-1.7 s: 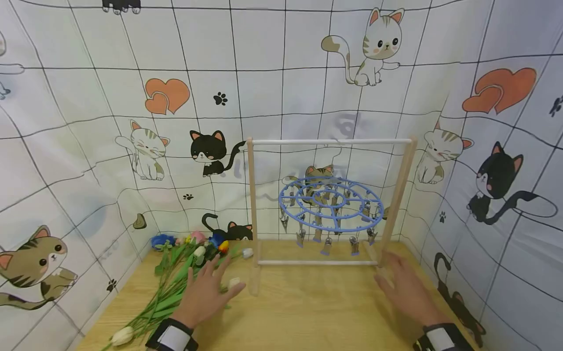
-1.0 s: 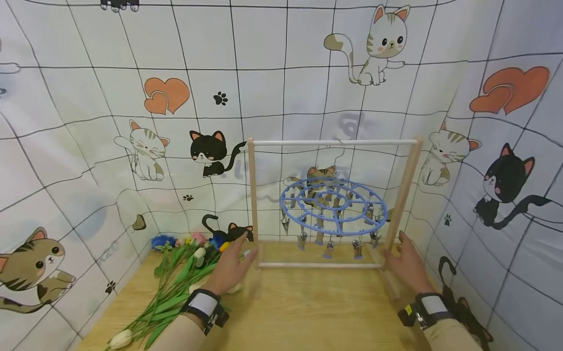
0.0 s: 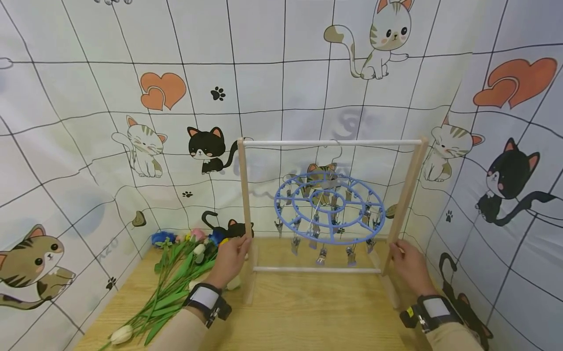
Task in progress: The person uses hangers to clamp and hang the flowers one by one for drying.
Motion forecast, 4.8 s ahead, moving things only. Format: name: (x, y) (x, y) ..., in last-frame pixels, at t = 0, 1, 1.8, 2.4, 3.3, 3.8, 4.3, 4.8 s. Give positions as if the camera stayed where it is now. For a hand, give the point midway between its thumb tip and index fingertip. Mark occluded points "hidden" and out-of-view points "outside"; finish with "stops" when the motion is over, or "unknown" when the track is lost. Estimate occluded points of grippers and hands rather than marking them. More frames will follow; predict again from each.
wooden rack with white rails: (333, 142) (323, 150) (318, 153) stops
round blue clip hanger: (329, 207) (319, 221) stops
blue flower with green stem: (163, 239) (163, 239) (163, 239) (163, 239) (167, 236) (178, 232) (192, 239) (206, 253)
left hand: (254, 239) (238, 257) (216, 265) (161, 284) (160, 284) (190, 277) (228, 285) (250, 291)
right hand: (395, 245) (391, 259) (388, 267) (385, 286) (359, 296) (320, 316) (274, 330) (262, 340)

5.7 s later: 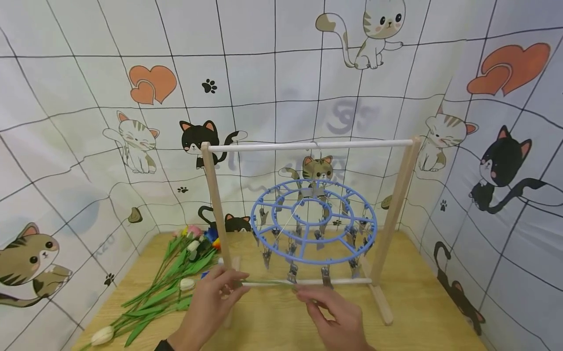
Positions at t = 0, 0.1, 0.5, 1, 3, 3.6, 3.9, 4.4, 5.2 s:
blue flower with green stem: (252, 283) (254, 283) (276, 276) (288, 281) (299, 279) (301, 279) (303, 280) (307, 285) (307, 287)
left hand: (252, 285) (254, 284) (265, 282) (278, 289) (292, 266) (295, 266) (298, 268) (303, 271) (300, 272)
right hand: (306, 297) (312, 295) (329, 282) (326, 280) (353, 271) (358, 268) (360, 267) (356, 273) (350, 276)

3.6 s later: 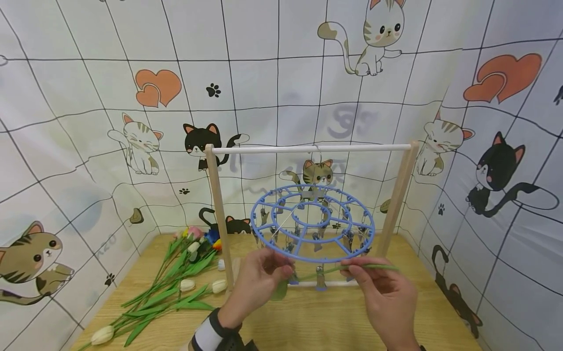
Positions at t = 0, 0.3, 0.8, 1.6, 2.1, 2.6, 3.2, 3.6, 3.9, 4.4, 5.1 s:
blue flower with green stem: (304, 277) (306, 278) (310, 283) (309, 285) (289, 283) (271, 278) (277, 261) stops
left hand: (296, 266) (299, 268) (304, 271) (301, 272) (273, 273) (245, 272) (214, 282) (206, 295) (204, 298) (203, 296) (208, 292)
right hand: (358, 268) (360, 267) (356, 273) (350, 276) (339, 283) (323, 281) (313, 285) (309, 298) (305, 305) (298, 312) (298, 316)

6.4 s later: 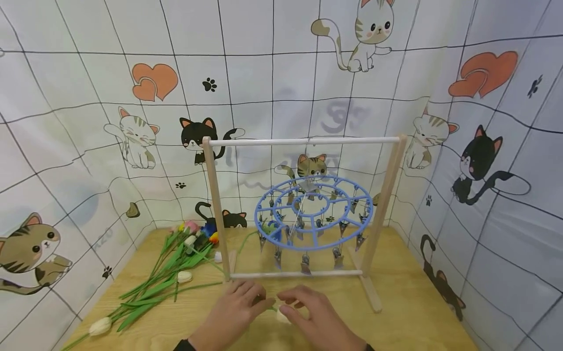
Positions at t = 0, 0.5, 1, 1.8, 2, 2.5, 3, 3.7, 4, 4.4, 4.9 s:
white tulip with green leaves: (281, 315) (280, 317) (277, 302) (271, 292) (270, 291) (281, 283) (280, 288) (285, 290) (285, 289) (284, 288) (289, 288)
left hand: (271, 304) (280, 314) (272, 311) (277, 294) (277, 292) (282, 287) (252, 242) (265, 245) (268, 246) (276, 252) (297, 261)
right hand: (284, 304) (282, 319) unknown

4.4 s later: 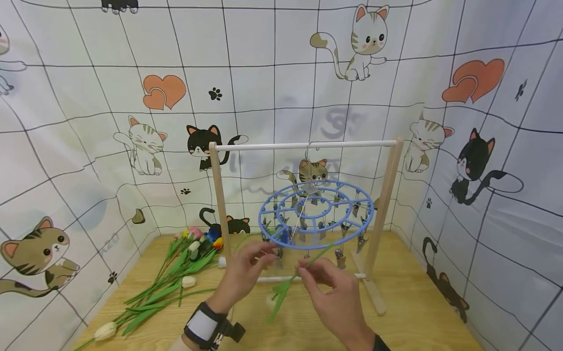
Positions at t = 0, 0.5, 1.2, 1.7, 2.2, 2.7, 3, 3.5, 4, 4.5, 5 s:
white tulip with green leaves: (289, 284) (296, 284) (305, 287) (312, 289) (309, 289) (299, 284) (300, 281) (296, 278) (292, 275) (273, 267) (273, 267)
left hand: (280, 252) (300, 260) (310, 263) (318, 265) (304, 259) (301, 258) (301, 259) (296, 258) (292, 256) (283, 255) (254, 260)
right hand: (304, 273) (310, 270) (316, 269) (323, 270) (323, 269) (319, 269) (318, 269) (317, 270) (317, 273) (319, 279) (323, 285)

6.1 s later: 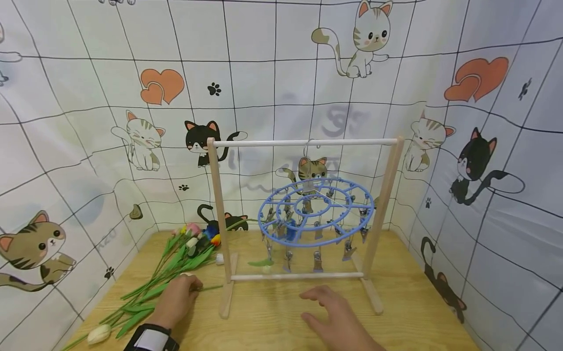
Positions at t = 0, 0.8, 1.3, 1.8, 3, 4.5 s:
white tulip with green leaves: (100, 333) (112, 325) (150, 311) (191, 307) (255, 286) (269, 271)
left hand: (202, 291) (204, 283) (229, 281) (258, 286) (264, 252) (279, 248)
right hand: (304, 307) (293, 305) (283, 297) (282, 291) (298, 286) (313, 269)

